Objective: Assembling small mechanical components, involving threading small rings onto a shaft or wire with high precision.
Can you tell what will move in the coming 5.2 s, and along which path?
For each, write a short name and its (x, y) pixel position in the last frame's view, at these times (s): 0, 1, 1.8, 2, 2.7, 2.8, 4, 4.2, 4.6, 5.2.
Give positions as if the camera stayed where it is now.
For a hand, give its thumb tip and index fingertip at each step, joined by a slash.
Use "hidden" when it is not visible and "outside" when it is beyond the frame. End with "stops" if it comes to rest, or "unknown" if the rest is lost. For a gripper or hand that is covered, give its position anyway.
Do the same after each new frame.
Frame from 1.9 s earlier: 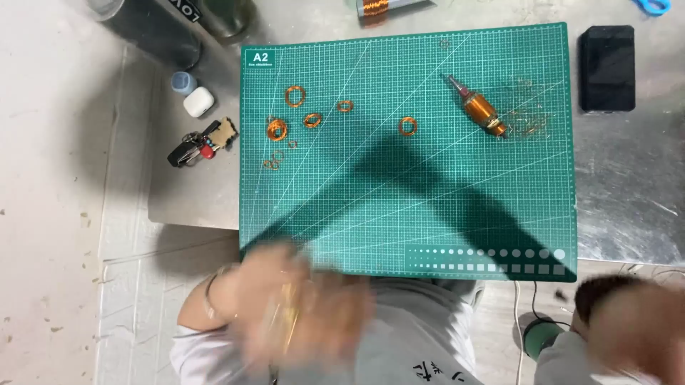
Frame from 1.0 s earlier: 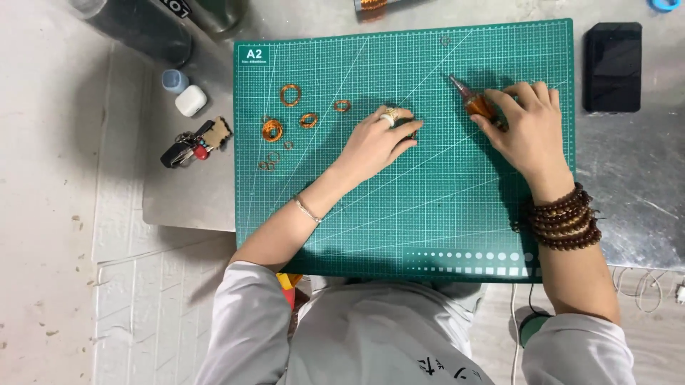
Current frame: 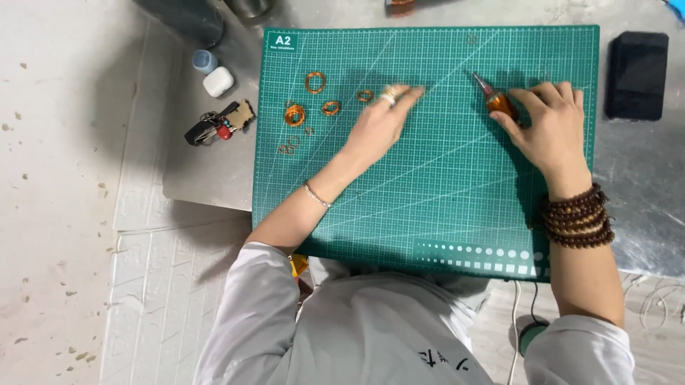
copper-wound motor armature: (498, 104) (505, 111) (485, 56) stops
thin tangled copper wire: hidden (590, 113) (520, 101) (491, 102) (412, 79) (379, 64) hidden hidden hidden (502, 107)
left hand: (404, 107)/(418, 87) (487, 122)/(518, 86) (487, 85)/(502, 69) (464, 85)/(473, 82) (352, 72)/(357, 69) (331, 80)/(336, 78) (426, 118)/(415, 119) (460, 179)/(464, 171) (484, 141)/(494, 115) (483, 131)/(491, 121)
right hand: (493, 112)/(512, 89) (578, 98)/(574, 90) (529, 107)/(512, 106) (506, 105)/(490, 113) (656, 76)/(637, 68) outside/(683, 68) outside (667, 81)/(640, 95) (477, 140)/(466, 138) (545, 101)/(535, 91)

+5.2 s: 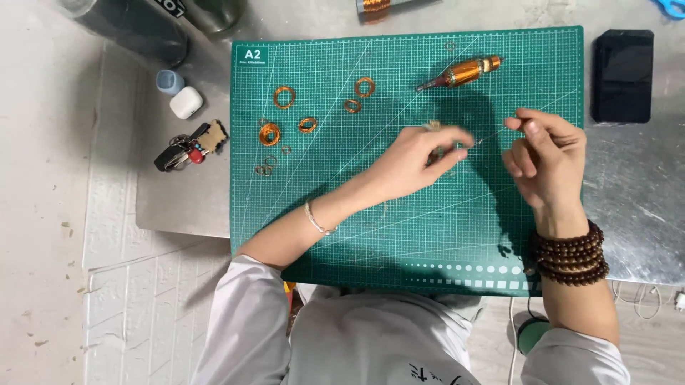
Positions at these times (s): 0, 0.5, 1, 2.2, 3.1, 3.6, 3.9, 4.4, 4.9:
thin tangled copper wire: (482, 140) (483, 140) (464, 130) (456, 153) (477, 101) (475, 101) (477, 98) (471, 109) (478, 117)
left hand: (465, 155)/(473, 143) (472, 143)/(465, 149) (365, 120)/(356, 132) (450, 160)/(453, 156) (464, 99)/(466, 94) (454, 94)/(470, 83) (462, 101)/(471, 90) (466, 116)/(463, 110) (464, 116)/(465, 114)
right hand: (528, 122)/(518, 111) (497, 147)/(495, 144) (568, 139)/(568, 142) (467, 154)/(469, 150) (489, 99)/(487, 104) (485, 97)/(477, 78) (480, 100)/(484, 83) (473, 107)/(480, 108) (482, 109)/(488, 117)

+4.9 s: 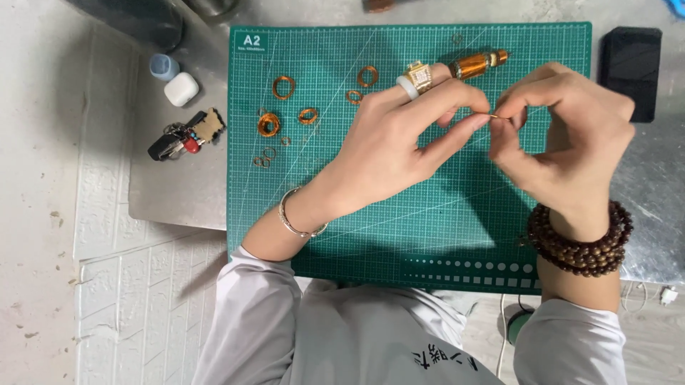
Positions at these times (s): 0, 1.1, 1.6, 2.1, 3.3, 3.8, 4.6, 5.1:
thin tangled copper wire: (493, 117) (498, 121) (498, 122) (448, 165) (485, 148) (466, 141) (471, 146) (440, 151)
left hand: (480, 116)/(481, 114) (484, 124)/(486, 129) (485, 127)/(487, 129) (428, 163)/(427, 160) (479, 154)/(485, 145) (472, 136)/(485, 127) (457, 151)/(462, 158) (457, 117)/(475, 109)
right hand: (497, 108)/(502, 117) (500, 110)/(515, 118) (517, 117)/(503, 126) (481, 140)/(484, 156) (490, 141)/(489, 148) (457, 145)/(448, 139) (492, 130)/(479, 143) (449, 153)/(436, 160)

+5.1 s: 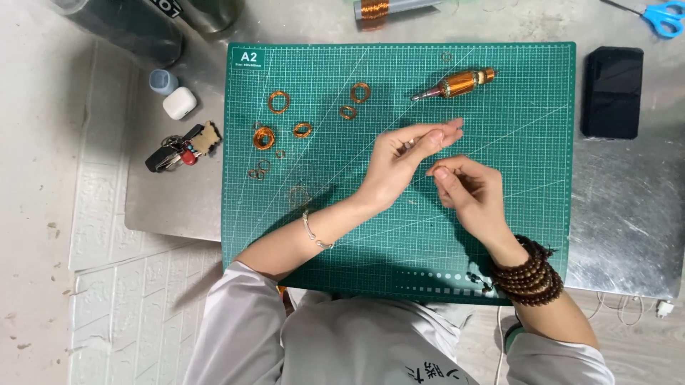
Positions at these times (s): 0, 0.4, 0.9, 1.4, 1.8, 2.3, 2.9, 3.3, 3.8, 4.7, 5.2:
thin tangled copper wire: (430, 167) (426, 171) (448, 161) (451, 161) (440, 161) (452, 156) (452, 159) (446, 156) (434, 161) (450, 158) (457, 161)
left hand: (445, 135)/(463, 128) (442, 140)/(461, 137) (446, 153)/(464, 154) (442, 143)/(458, 145) (450, 155)/(461, 145) (435, 155)/(454, 144) (442, 165)/(450, 160) (436, 150)/(449, 148) (437, 140)/(450, 134) (438, 151)/(452, 164) (433, 157)/(423, 179)
right hand: (440, 169)/(427, 176) (436, 169)/(426, 175) (449, 167)/(445, 173) (453, 165)/(448, 165) (438, 158)/(443, 158) (447, 157)/(447, 161) (457, 147)/(450, 160) (452, 152)/(439, 166) (441, 158)/(431, 172) (459, 150)/(459, 156) (493, 146)/(490, 165)

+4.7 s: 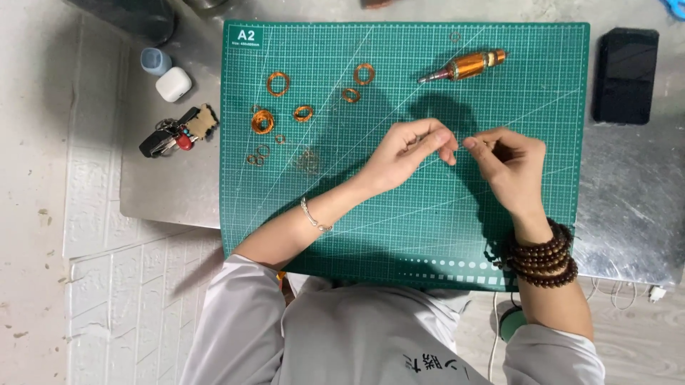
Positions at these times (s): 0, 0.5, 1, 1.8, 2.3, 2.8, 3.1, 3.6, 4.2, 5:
thin tangled copper wire: (458, 145) (467, 148) (468, 139) (447, 151) (469, 150) (451, 156) (472, 154) (428, 163) (420, 166) (424, 160)
left hand: (447, 137)/(461, 151) (443, 144)/(431, 167) (450, 144)/(463, 144) (440, 132)/(457, 138) (454, 153)/(461, 149) (450, 151)/(467, 145) (453, 158)/(454, 167) (443, 135)/(460, 114) (448, 141)/(464, 119) (439, 126)/(453, 110)
right hand: (467, 136)/(467, 143) (505, 133)/(500, 153) (496, 132)/(479, 133) (457, 144)/(445, 154) (496, 151)/(483, 160) (458, 153)/(449, 161) (497, 132)/(485, 153) (428, 175)/(425, 184) (421, 178)/(425, 185) (427, 180)/(425, 174)

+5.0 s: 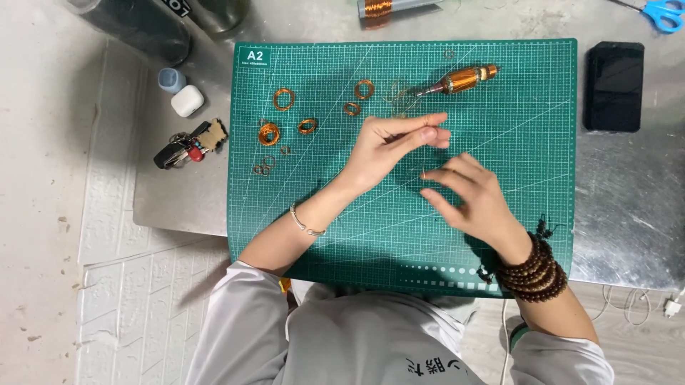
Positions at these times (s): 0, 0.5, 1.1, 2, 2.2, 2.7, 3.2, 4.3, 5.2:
thin tangled copper wire: (422, 166) (456, 168) (460, 181) (419, 170) (421, 165) (422, 176) (424, 173) (434, 194) (448, 178)
left hand: (434, 133)/(446, 119) (448, 169)/(466, 176) (453, 179)/(462, 195) (438, 140)/(453, 137) (440, 143)/(455, 137) (439, 151)/(452, 141) (434, 147)/(452, 143) (439, 144)/(455, 130) (448, 162)/(464, 162)
right hand: (425, 185)/(424, 180) (456, 167)/(448, 156) (457, 187)/(462, 191) (439, 166)/(428, 155) (429, 173)/(423, 165) (426, 179)/(418, 177) (434, 181)/(424, 180) (435, 179)/(422, 183) (457, 162)/(452, 160)

